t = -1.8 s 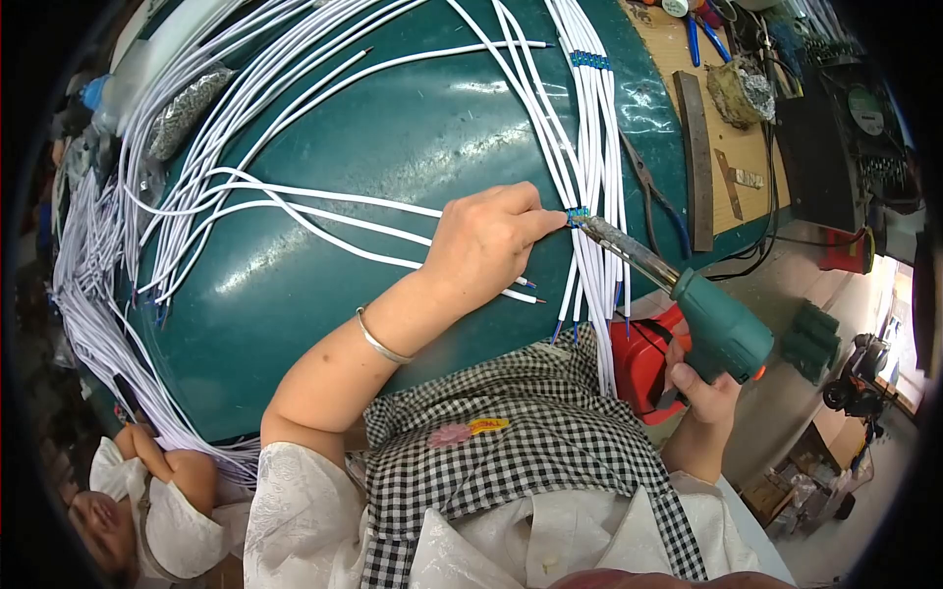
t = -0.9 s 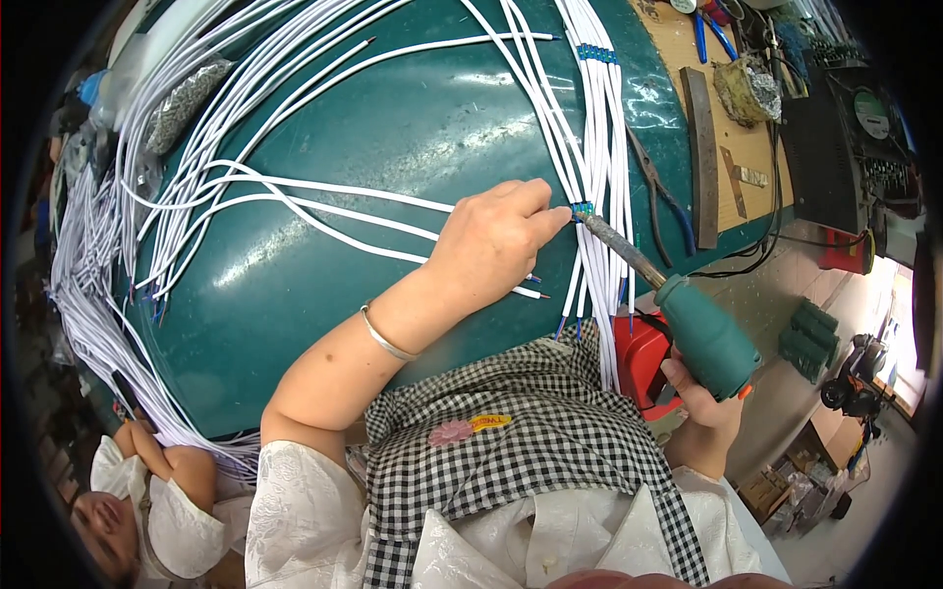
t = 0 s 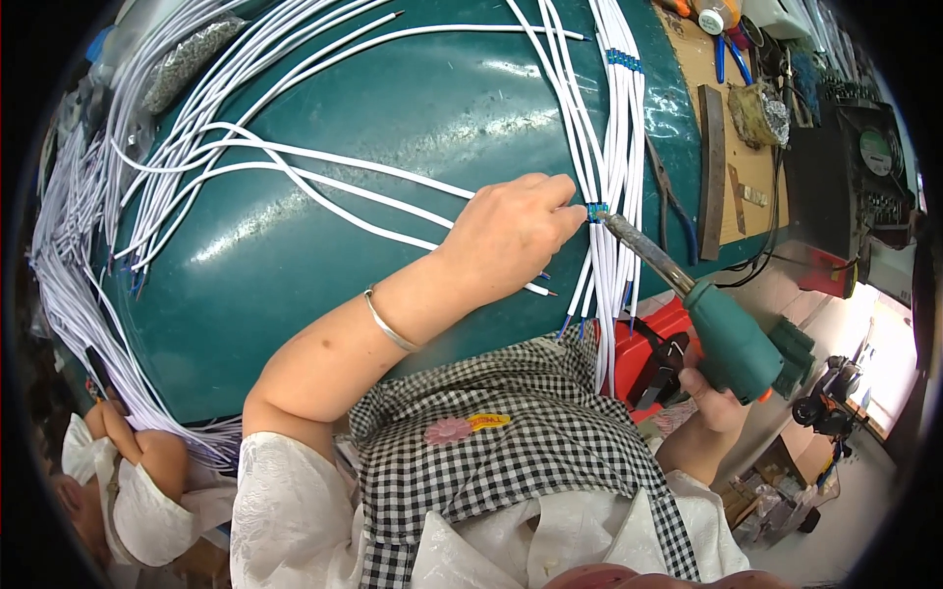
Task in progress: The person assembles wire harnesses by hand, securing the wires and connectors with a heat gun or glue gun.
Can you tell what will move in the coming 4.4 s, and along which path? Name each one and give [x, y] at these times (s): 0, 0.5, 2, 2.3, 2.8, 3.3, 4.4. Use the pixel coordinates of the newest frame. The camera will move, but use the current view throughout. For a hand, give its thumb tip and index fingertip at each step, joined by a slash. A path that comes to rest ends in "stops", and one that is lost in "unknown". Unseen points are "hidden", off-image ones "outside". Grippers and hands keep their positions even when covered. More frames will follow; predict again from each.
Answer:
green soldering gun: [725, 336] [721, 329] [777, 331] [769, 323] [706, 252] [678, 236] [726, 327]
white cable: [368, 194] [368, 194] [368, 194] [368, 194] [371, 226] [367, 221] [364, 177]
left hand: [555, 223]/[576, 214] [560, 221]/[577, 213] [544, 233]/[548, 225] [517, 265]/[516, 253] [596, 314]/[613, 298] [572, 305]/[599, 296] [568, 217]/[570, 212]
right hand: [684, 373]/[698, 339] [681, 367]/[694, 338] [721, 375]/[740, 304] [716, 369]/[731, 300] [637, 315]/[663, 245] [618, 286]/[650, 238] [674, 379]/[697, 328]

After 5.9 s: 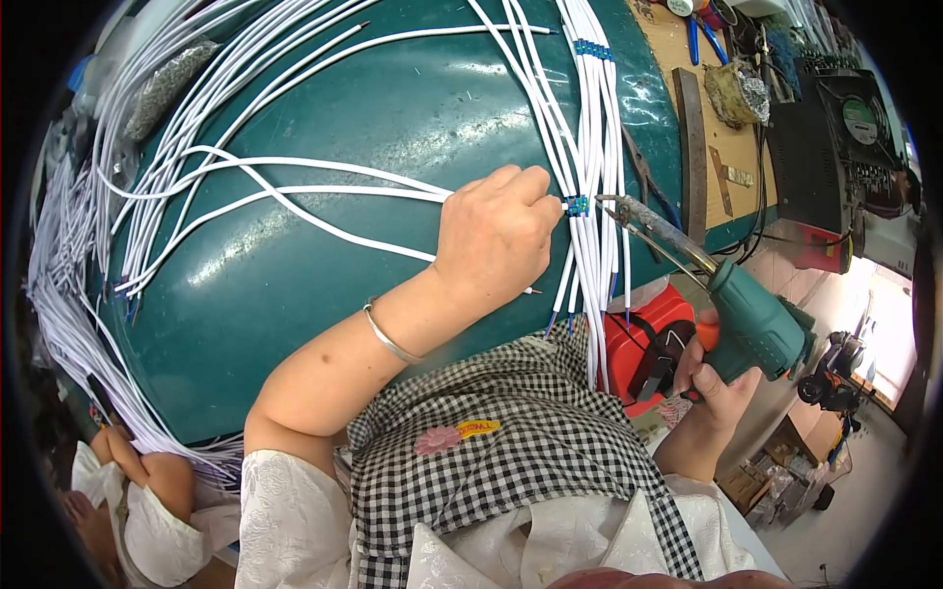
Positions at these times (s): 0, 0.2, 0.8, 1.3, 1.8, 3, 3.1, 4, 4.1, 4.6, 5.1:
green soldering gun: [747, 312] [751, 312] [730, 288] [699, 254] [744, 292] [715, 308] [714, 308] [762, 290] [776, 286] [757, 216] [751, 194]
white cable: [346, 237] [346, 237] [349, 218] [357, 208] [332, 204] [340, 210] [341, 210] [351, 209] [350, 210] [336, 208] [328, 202]
left hand: [550, 215]/[550, 209] [546, 220]/[547, 212] [565, 313]/[557, 296] [578, 333]/[585, 328] [550, 214]/[556, 209] [543, 215]/[550, 210] [543, 213]/[551, 209] [547, 214]/[558, 209] [544, 213]/[555, 208] [538, 210]/[545, 205] [535, 206]/[525, 188]
right hand: [696, 370]/[712, 302] [698, 368]/[714, 300] [644, 332]/[674, 260] [606, 313]/[630, 240] [693, 338]/[701, 277] [667, 360]/[678, 315] [666, 361]/[678, 315] [721, 351]/[717, 287] [765, 339]/[736, 274] [769, 240]/[743, 223] [738, 204]/[735, 219]

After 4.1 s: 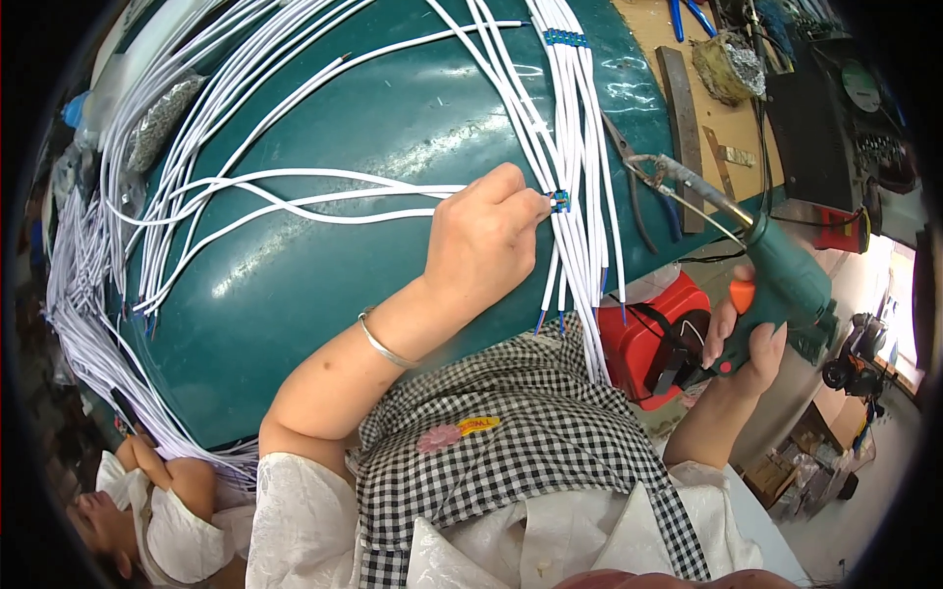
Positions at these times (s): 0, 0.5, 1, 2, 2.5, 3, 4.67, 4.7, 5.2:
green soldering gun: [781, 269] [764, 196] [755, 173] [767, 177] [775, 181] [775, 181] [748, 156] [744, 155] [779, 218]
white wire bundle with small blue circuit board: [558, 202] [555, 198] [559, 197] [710, 35] hidden [569, 176] [551, 229] stops
white cable: [336, 172] [324, 171] [323, 175] [206, 199] [166, 97] [311, 310] [326, 267] [326, 269] [341, 268]
white cable: [339, 196] [325, 196] [323, 205] [230, 186] [194, 86] [316, 299] [318, 277] [318, 277] [333, 275]
white cable: [346, 221] [333, 220] [325, 214] [257, 182] [226, 79] [320, 294] [314, 301] [315, 302] [331, 307]
left hand: [536, 209]/[544, 203] [530, 206]/[535, 201] [526, 203]/[513, 185] [459, 101]/[437, 76] [109, 232]/[105, 218] [297, 263]/[291, 225] [523, 238]/[520, 236] [523, 238]/[521, 236] [506, 268]/[529, 236]
right hand: [774, 328]/[742, 259] [779, 220]/[751, 204] [744, 185]/[744, 200] [623, 59]/[637, 16] unknown

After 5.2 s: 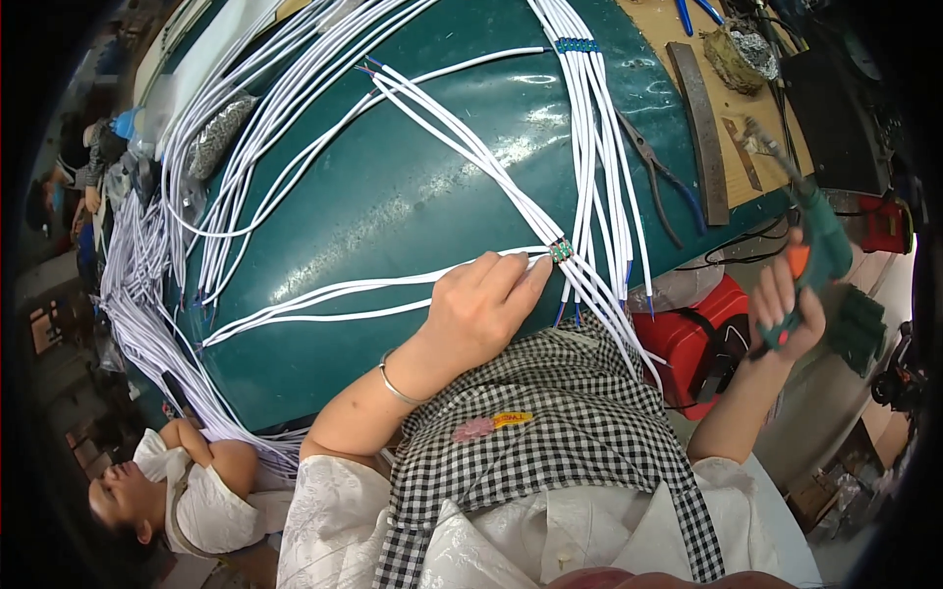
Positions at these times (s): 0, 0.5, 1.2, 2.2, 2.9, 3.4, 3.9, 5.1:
green soldering gun: [815, 236] [734, 335] [716, 325] [713, 329] [757, 296] [723, 314] [760, 295] [644, 214]
white cable: [361, 284] [369, 284] [372, 286] [371, 286] [373, 286] [372, 286] hidden [355, 305]
white cable: [361, 315] [371, 309] [374, 308] [374, 309] [375, 310] [373, 310] hidden [350, 296]
right hand: [819, 286]/[791, 223] [711, 395]/[700, 330] [688, 383]/[691, 316] [676, 377]/[683, 353] [727, 374]/[714, 295] [699, 372]/[703, 301] [735, 366]/[719, 287] [589, 275]/[606, 211]

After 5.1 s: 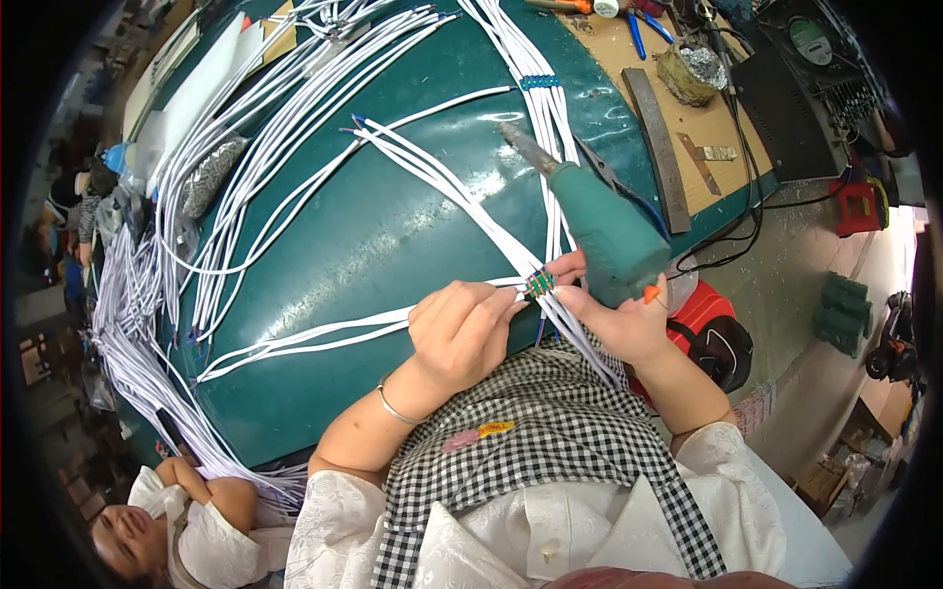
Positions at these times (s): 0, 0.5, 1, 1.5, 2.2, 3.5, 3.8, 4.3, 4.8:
green soldering gun: [601, 228] [596, 206] [607, 199] [669, 197] [645, 221] [603, 222] [627, 246] [597, 244] [642, 256]
white wire bundle with small blue circuit board: [538, 283] [540, 290] [545, 271] [581, 264] [570, 262] [555, 261] stops
white cable: [346, 327] [338, 327] [339, 323] [336, 324] [353, 343] [359, 338] stops
white cable: [346, 324] [338, 324] [339, 320] [337, 320] [346, 306] [354, 296] [362, 295] [351, 302] [355, 303]
left hand: [515, 299]/[511, 290] [512, 305]/[519, 295] [498, 306]/[508, 298] [540, 293]/[539, 284] [552, 273]/[554, 269] [533, 282]/[546, 263] [530, 275]/[538, 266] [539, 279]/[545, 263] [525, 285]/[552, 267]
right hand: [562, 291]/[573, 232] [550, 281]/[561, 240] [554, 267]/[572, 208] [588, 263]/[624, 193] [573, 275]/[602, 237] [575, 260]/[593, 229] [588, 282]/[593, 258] [586, 279]/[586, 240] [601, 291]/[611, 249]

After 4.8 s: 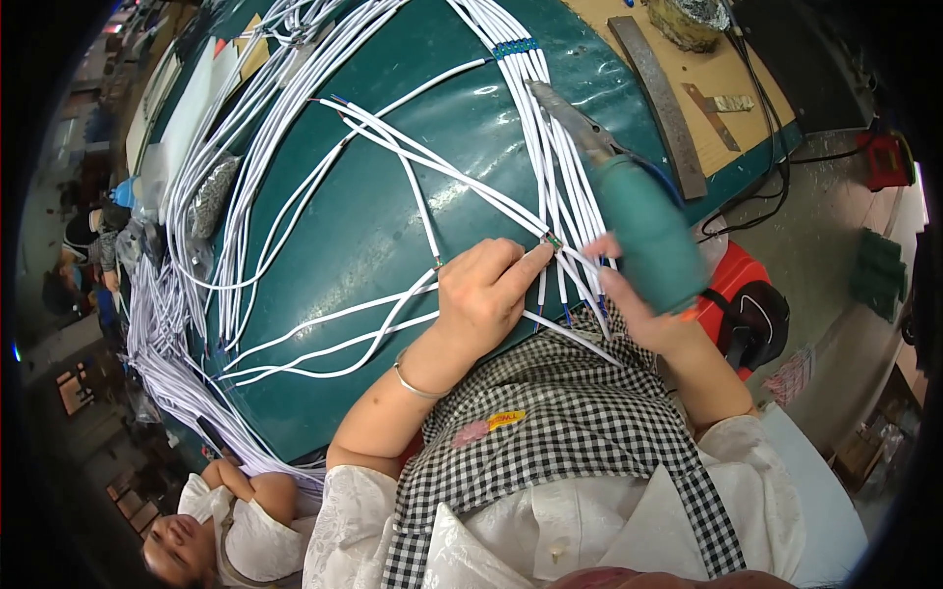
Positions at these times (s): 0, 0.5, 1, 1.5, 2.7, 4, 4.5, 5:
green soldering gun: [644, 228] [722, 301] [714, 298] [714, 298] [734, 282] [641, 182] [668, 145] [716, 182]
white wire bundle with small blue circuit board: [551, 243] [545, 245] [543, 246] [543, 246] [545, 246] [555, 268] [577, 214] [600, 247]
white cable: [357, 340] [363, 335] [366, 335] [365, 335] [363, 333] [331, 354] [332, 344] [330, 337]
white cable: [349, 309] [359, 301] [363, 301] [362, 302] [360, 303] [330, 316] [334, 308] [323, 324]
left hand: [522, 268]/[546, 249] [518, 275]/[539, 249] [520, 279]/[539, 249] [518, 275]/[539, 249] [520, 276]/[534, 249] [530, 293]/[530, 271] [503, 258]/[510, 242] [582, 260]/[591, 246]
right hand: [602, 270]/[609, 222] [695, 363]/[689, 296] [690, 355]/[687, 308] [689, 357]/[686, 300] [700, 347]/[694, 280] [569, 266]/[581, 191] [592, 213]/[618, 144] [612, 249]/[646, 171]

